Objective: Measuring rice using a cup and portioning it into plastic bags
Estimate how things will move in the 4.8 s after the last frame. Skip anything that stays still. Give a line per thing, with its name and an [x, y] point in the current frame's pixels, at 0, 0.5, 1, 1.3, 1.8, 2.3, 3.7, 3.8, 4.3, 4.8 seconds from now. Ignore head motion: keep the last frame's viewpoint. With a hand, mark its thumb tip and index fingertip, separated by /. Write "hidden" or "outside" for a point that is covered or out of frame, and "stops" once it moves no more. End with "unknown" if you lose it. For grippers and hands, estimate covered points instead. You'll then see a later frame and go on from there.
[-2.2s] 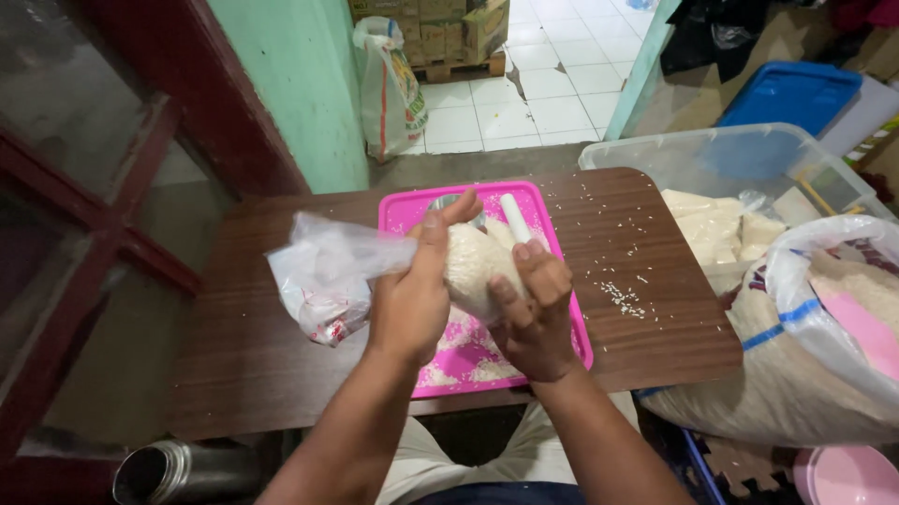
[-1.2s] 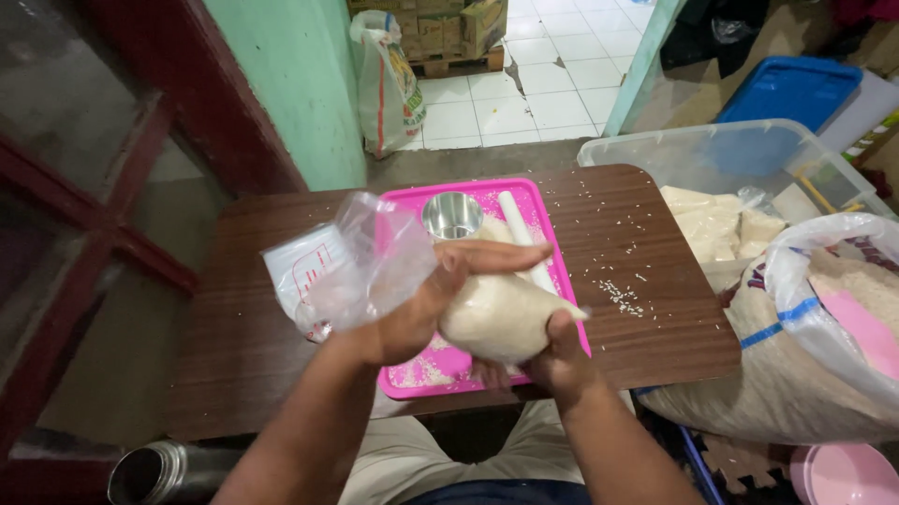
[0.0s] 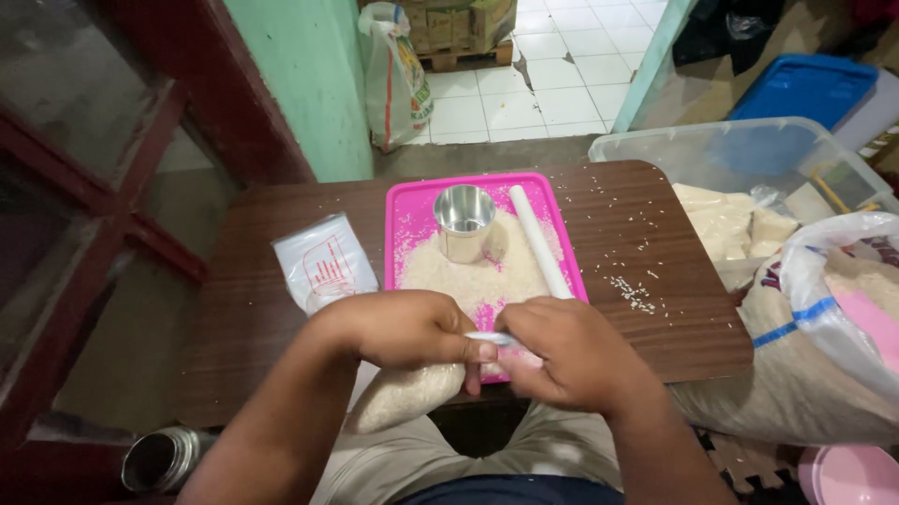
clear plastic bag of rice: [410, 393] [460, 349] [492, 317] [508, 334] [478, 323] [480, 324] [488, 316] [490, 318] [476, 324] [464, 303]
left hand: [482, 343]/[476, 389] [493, 300]/[505, 305] [510, 287]/[515, 280] [517, 305]/[524, 310] [480, 292]/[485, 302] [478, 289]/[478, 302] [489, 296]/[494, 287] [487, 295]/[494, 290] [475, 291]/[476, 297] [479, 297]/[467, 267]
right hand: [501, 348]/[502, 337] [522, 297]/[537, 322] [511, 308]/[522, 308] [529, 295]/[530, 322] [496, 296]/[488, 272] [493, 286]/[490, 278] [502, 288]/[498, 291] [502, 289]/[497, 289] [489, 290]/[480, 275] [490, 280]/[484, 285]

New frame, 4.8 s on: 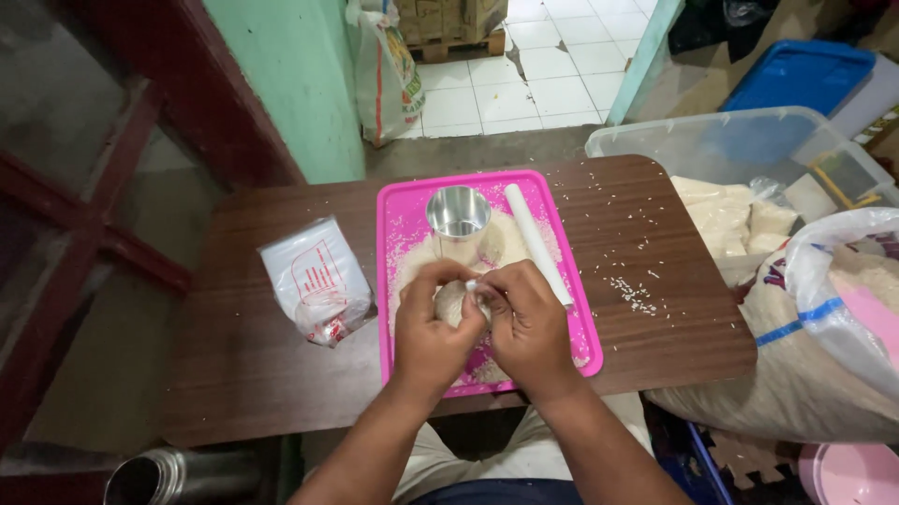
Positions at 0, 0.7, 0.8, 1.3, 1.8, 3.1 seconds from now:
clear plastic bag of rice: [457, 309] [466, 322] [468, 317] [480, 329] [456, 293] [745, 181]
left hand: [472, 301]/[458, 270] [461, 286]/[450, 284] [465, 290]/[453, 289] [484, 306]/[480, 300] [425, 250]/[431, 247] [452, 359]/[468, 338]
right hand: [483, 284]/[477, 289] [482, 263]/[476, 278] [492, 257]/[484, 275] [493, 281]/[490, 303] [462, 337]/[488, 245] [778, 170]/[777, 177]

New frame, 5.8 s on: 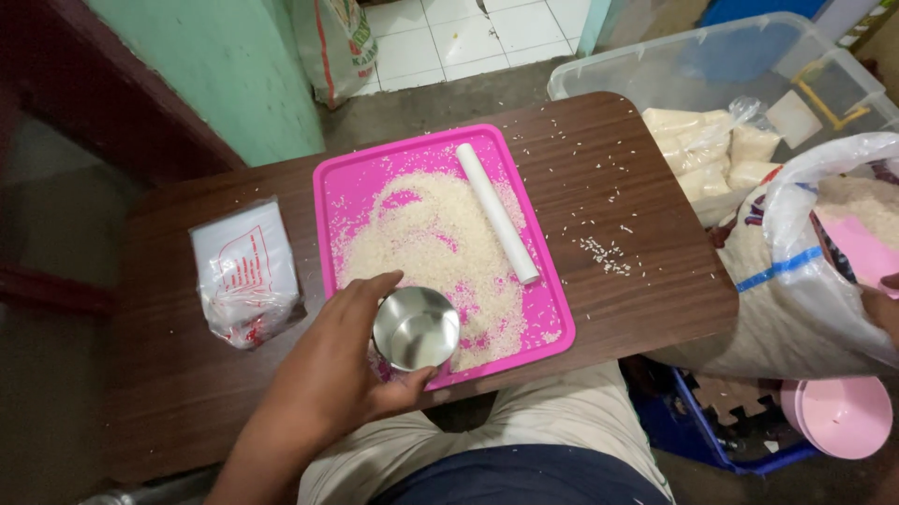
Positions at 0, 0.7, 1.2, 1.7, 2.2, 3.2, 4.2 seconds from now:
steel measuring cup: [416, 330] [408, 257] [409, 268] stops
pink plastic scoop: hidden hidden [884, 255] outside outside [870, 235] [895, 235]
left hand: [426, 382]/[399, 281] [424, 304]/[396, 224] [422, 314]/[401, 235] [397, 251]/[375, 187] [378, 241]/[368, 205] [376, 248]/[379, 222] [376, 251]/[384, 226]

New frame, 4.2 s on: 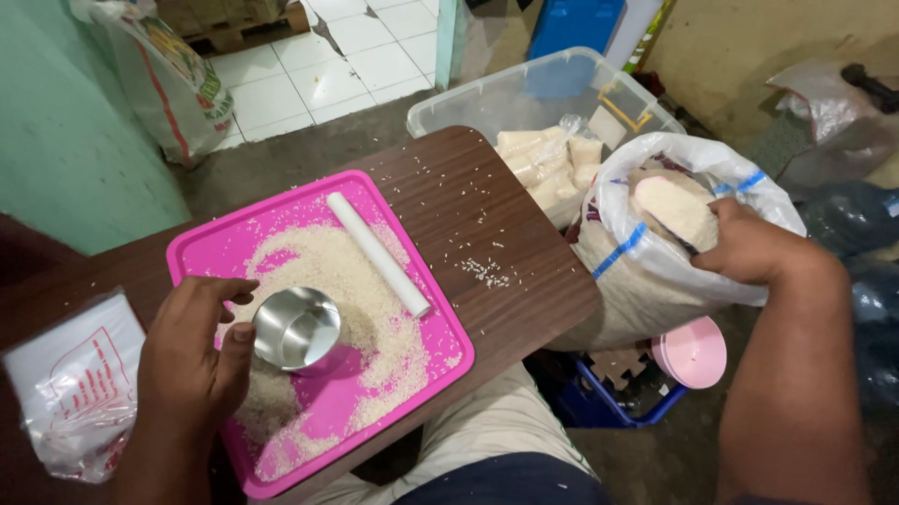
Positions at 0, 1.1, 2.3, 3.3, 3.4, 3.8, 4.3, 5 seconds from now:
steel measuring cup: [296, 330] [296, 330] [279, 346] [299, 332] stops
pink plastic scoop: [677, 212] [658, 182] [297, 300] [709, 213] [699, 213] [649, 212] [648, 220] [676, 221]
left hand: [246, 322]/[255, 292] [249, 324]/[257, 290] [218, 334]/[270, 294] [252, 334]/[279, 293] stops
right hand: [697, 268]/[708, 221] [685, 240]/[699, 170] [364, 310]/[292, 223] [749, 209]/[750, 203] [735, 207]/[738, 197] [674, 238]/[683, 198] [672, 250]/[666, 213] [691, 266]/[715, 232]

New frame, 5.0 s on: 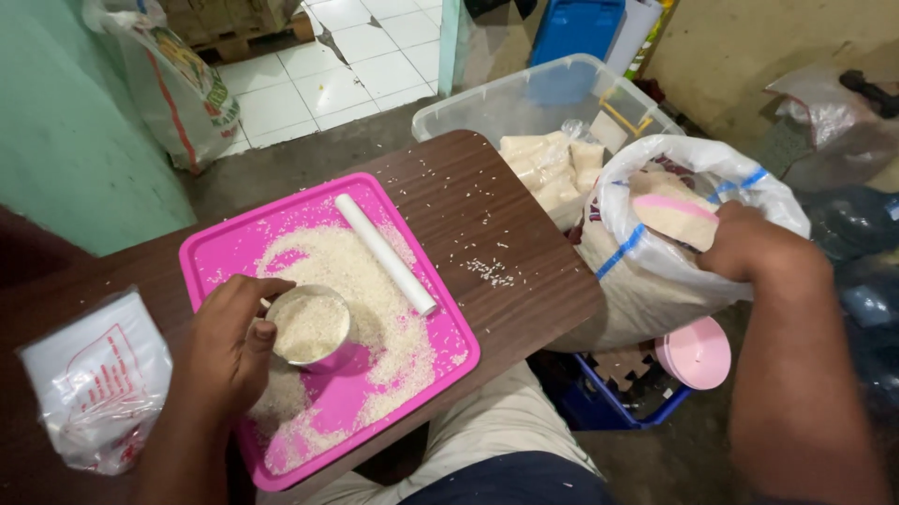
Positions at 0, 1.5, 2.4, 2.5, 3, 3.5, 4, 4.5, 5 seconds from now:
steel measuring cup: [309, 327] [306, 331] [287, 338] [288, 334] [302, 326] [307, 332] [306, 330] [302, 333] [296, 330]
pink plastic scoop: [677, 219] [483, 234] [206, 329] [180, 331] [609, 205] [703, 239] [676, 222] [669, 207] [317, 304]
left hand: [265, 324]/[291, 289] [259, 323]/[287, 286] [239, 328]/[284, 289] [241, 329]/[283, 289] [313, 370]/[299, 281] [333, 374]/[301, 274] [331, 377]/[304, 284] stops
right hand: [693, 263]/[716, 229] [553, 274]/[549, 212] [391, 287]/[327, 215] [399, 277]/[316, 207] [650, 243]/[659, 186] [704, 276]/[717, 227] [685, 272]/[711, 237] [687, 258]/[717, 196] [460, 297]/[406, 226]

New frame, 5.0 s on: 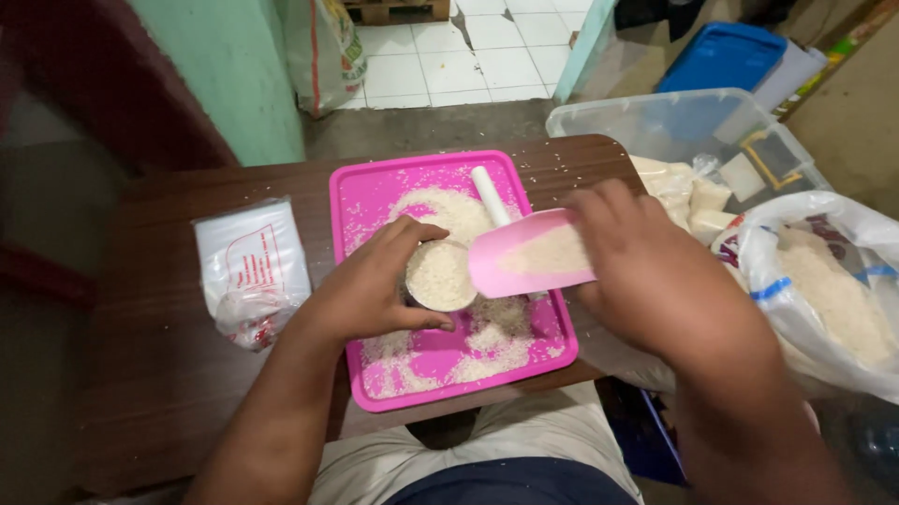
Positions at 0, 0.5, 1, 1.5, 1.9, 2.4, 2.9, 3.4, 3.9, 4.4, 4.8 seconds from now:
pink plastic scoop: [534, 254] [475, 244] [613, 246] [850, 320] [835, 324] [835, 324] [835, 324] [835, 324] [835, 324] hidden hidden
white leveling pipe: [494, 205] [494, 205] [494, 205] [494, 205] [494, 205] [510, 221] [411, 283] [439, 260] [490, 225] [510, 234] [510, 234]
left hand: [450, 331]/[446, 241] [449, 337]/[443, 240] [420, 325]/[422, 243] [403, 320]/[436, 223] [432, 328]/[438, 225] [421, 322]/[434, 220] [366, 221]/[374, 210] [395, 217]/[394, 205] [375, 206]/[375, 177] [275, 302]/[283, 299] [252, 343]/[268, 299]
right hand: [601, 294]/[570, 213] [565, 256]/[514, 188] [666, 299]/[659, 202] [819, 316]/[821, 322] [571, 293]/[589, 261] [539, 275]/[550, 262] [452, 355]/[449, 308] [487, 317]/[487, 283] [528, 271]/[526, 244] [545, 210]/[546, 183] [540, 162]/[540, 158]

